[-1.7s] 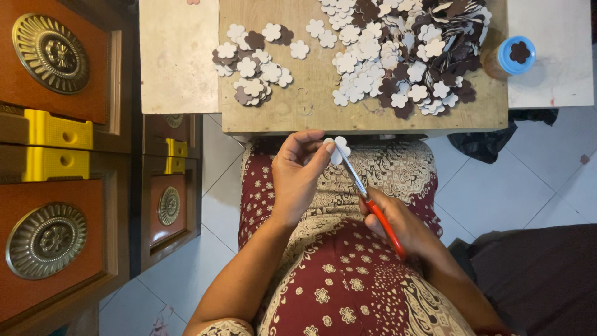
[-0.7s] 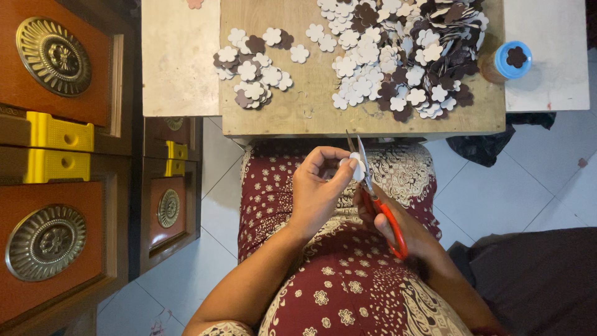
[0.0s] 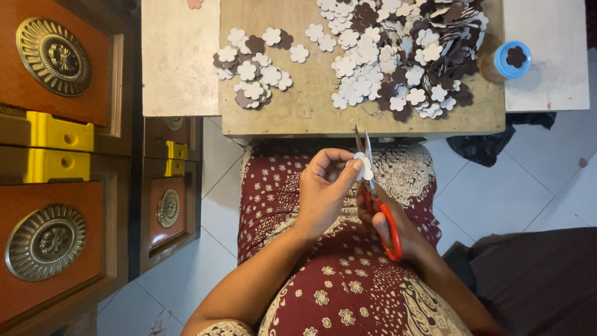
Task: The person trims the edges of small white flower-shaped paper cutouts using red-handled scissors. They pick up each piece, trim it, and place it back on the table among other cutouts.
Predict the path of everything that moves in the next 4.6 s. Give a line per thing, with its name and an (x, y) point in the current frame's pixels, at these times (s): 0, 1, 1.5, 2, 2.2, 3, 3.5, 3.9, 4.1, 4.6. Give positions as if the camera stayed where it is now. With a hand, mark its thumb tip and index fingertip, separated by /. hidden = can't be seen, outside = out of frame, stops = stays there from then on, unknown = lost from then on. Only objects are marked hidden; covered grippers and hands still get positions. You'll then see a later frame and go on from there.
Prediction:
white paper flower cutout: (362, 166) (358, 168) (351, 169) (343, 165) (340, 164) (344, 161) (338, 158) (335, 155) (336, 155) (341, 160)
left hand: (356, 164)/(352, 160) (355, 164)/(352, 157) (349, 164)/(347, 154) (340, 159)/(338, 149) (339, 159)/(335, 148) (353, 162)/(345, 146) (344, 162)/(336, 146) (339, 158)/(333, 145) (340, 157)/(335, 142) (344, 166)/(337, 140)
right hand: (380, 218)/(360, 201) (383, 218)/(358, 191) (382, 218)/(360, 200) (382, 222)/(366, 213) (381, 224)/(366, 214) (380, 216)/(359, 200) (379, 218)/(365, 212) (377, 219)/(365, 215) (378, 220)/(362, 210) (376, 221)/(356, 204)

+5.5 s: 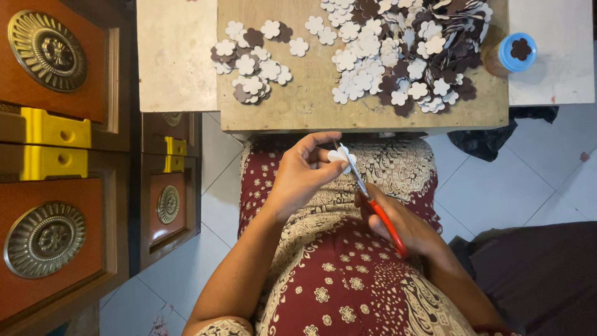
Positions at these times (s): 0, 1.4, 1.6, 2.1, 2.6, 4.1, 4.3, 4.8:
red-handled scissors: (368, 198) (377, 191) (377, 191) (380, 196) (379, 198) (379, 192) stops
white paper flower cutout: (341, 159) (362, 162) (361, 163) (359, 167) (353, 170) (365, 163) stops
left hand: (343, 163)/(339, 136) (355, 159)/(352, 154) (354, 159)/(352, 155) (354, 161)/(352, 158) (348, 163)/(347, 158) (357, 162)/(349, 157) stops
right hand: (371, 220)/(362, 187) (386, 214)/(361, 198) (383, 215)/(361, 198) (390, 219)/(361, 190) (389, 220)/(364, 188) (389, 217)/(359, 193) (383, 216)/(360, 197) (378, 214)/(362, 197)

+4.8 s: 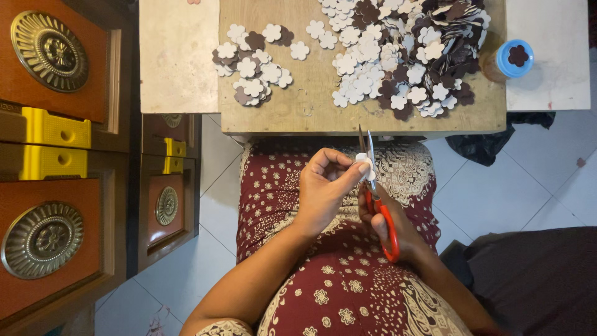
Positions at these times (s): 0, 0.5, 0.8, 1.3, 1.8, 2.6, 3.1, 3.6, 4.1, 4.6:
red-handled scissors: (375, 196) (374, 196) (374, 197) (376, 195) (394, 160) (394, 183) (393, 186) (386, 185) (335, 196) (335, 189)
white paper flower cutout: (365, 166) (358, 168) (353, 168) (348, 164) (358, 164) (353, 161) hidden hidden hidden hidden
left hand: (361, 166)/(350, 163) (356, 167)/(353, 154) (350, 165)/(350, 154) (344, 160)/(345, 150) (350, 160)/(350, 155) (349, 166)/(336, 135) (333, 122)/(334, 110) (313, 80)/(314, 59) (281, 73)/(287, 53) (296, 61)/(292, 55)
right hand: (377, 217)/(361, 200) (379, 220)/(365, 205) (380, 221)/(367, 209) (380, 217)/(372, 211) (368, 181)/(374, 174) (370, 196)/(373, 197) (372, 200)/(375, 199) (372, 198)/(373, 201) (326, 216)/(328, 196) (333, 204)/(328, 195)

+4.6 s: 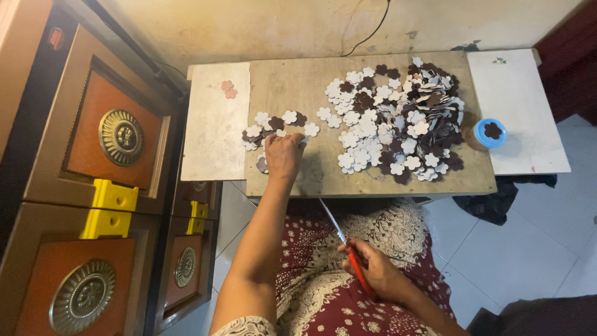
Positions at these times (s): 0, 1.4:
red-handled scissors: (348, 247) (381, 246)
left hand: (309, 136)/(305, 132) (352, 211)/(349, 201)
right hand: (346, 262)/(341, 253) (385, 262)/(363, 248)

